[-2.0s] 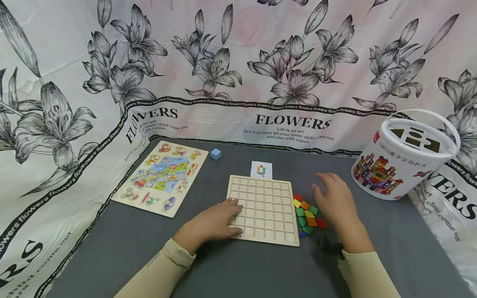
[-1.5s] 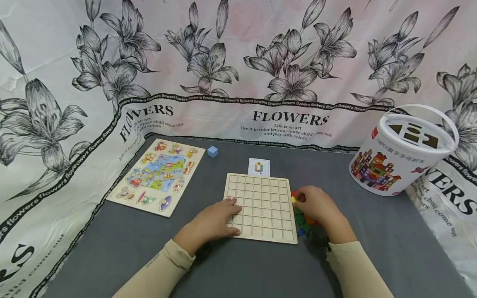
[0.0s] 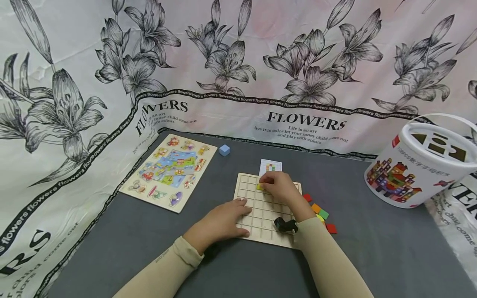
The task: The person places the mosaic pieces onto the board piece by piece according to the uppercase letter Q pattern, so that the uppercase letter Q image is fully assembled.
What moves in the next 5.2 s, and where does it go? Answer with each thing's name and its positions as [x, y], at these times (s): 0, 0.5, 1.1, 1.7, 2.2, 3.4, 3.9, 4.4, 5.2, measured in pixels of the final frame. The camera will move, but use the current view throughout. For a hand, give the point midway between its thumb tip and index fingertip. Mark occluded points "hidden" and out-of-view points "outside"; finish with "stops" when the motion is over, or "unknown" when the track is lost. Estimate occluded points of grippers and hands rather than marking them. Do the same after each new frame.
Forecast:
red square tile: [307, 198] [307, 198] [307, 198] [308, 197] [277, 185] [269, 189] stops
right hand: [263, 183] [262, 186] [303, 186] [311, 198] [284, 184] [300, 181] [330, 223] [323, 221] [319, 217]

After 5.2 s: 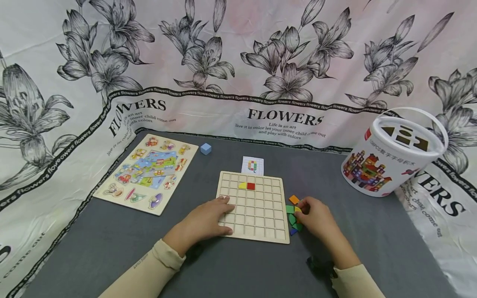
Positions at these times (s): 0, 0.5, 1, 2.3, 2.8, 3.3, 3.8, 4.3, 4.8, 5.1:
yellow quarter-circle tile: [297, 209] [263, 186] stops
green square tile: [303, 205] [303, 205] [303, 205] [303, 205] [303, 203] [293, 190] [259, 192] stops
right hand: [299, 210] [267, 181] [260, 184] [305, 216] [306, 203] [296, 191] [265, 190] [264, 193] [291, 203] [291, 209]

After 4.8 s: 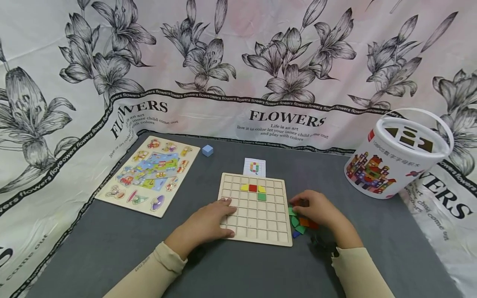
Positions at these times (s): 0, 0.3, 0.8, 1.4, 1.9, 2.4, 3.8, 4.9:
green square tile: [292, 211] [292, 211] [286, 201] [260, 202] stops
orange square tile: hidden hidden hidden hidden hidden [296, 201] [297, 201] [244, 191]
right hand: [294, 205] [294, 211] [290, 201] [266, 202] [270, 200] [302, 206] [304, 204] [249, 188]

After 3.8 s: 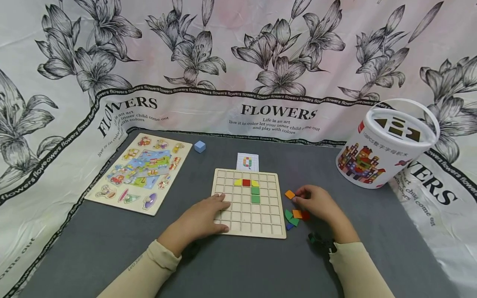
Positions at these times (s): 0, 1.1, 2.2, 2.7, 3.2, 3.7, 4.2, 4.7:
orange square tile: [290, 195] [237, 186] stops
orange square tile: [297, 214] [297, 214] [297, 214] [296, 213] [295, 213] [298, 215] [253, 194] [236, 195]
right hand: [297, 198] [242, 183] [240, 187] [260, 184] [296, 211] [298, 214] [258, 193] [241, 193]

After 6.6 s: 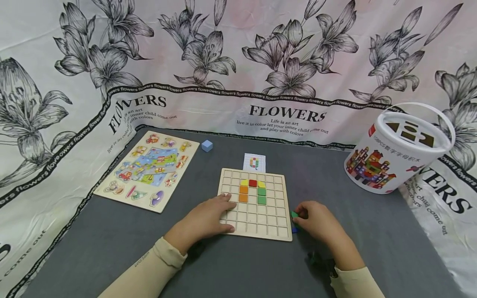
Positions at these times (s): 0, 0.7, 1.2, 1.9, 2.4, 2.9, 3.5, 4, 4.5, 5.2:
green quarter-circle tile: [294, 215] [250, 200] [240, 205] stops
red square tile: [313, 221] [313, 221] [313, 221] [313, 221] [313, 221] [313, 221] [289, 195] [252, 202] [252, 203] [251, 207]
right hand: [296, 218] [256, 200] [245, 204] [253, 203] [307, 211] [315, 221] [289, 199] [255, 204] stops

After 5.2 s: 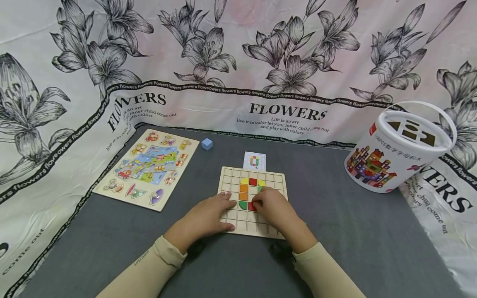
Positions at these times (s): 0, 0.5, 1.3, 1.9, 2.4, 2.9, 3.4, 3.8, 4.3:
green quarter-circle tile: [301, 225] [301, 225] [281, 212] [266, 203] [262, 208] stops
right hand: [256, 203] [291, 201] [301, 208] [270, 202] [266, 203] [264, 208] [264, 207] [261, 208] [278, 201]

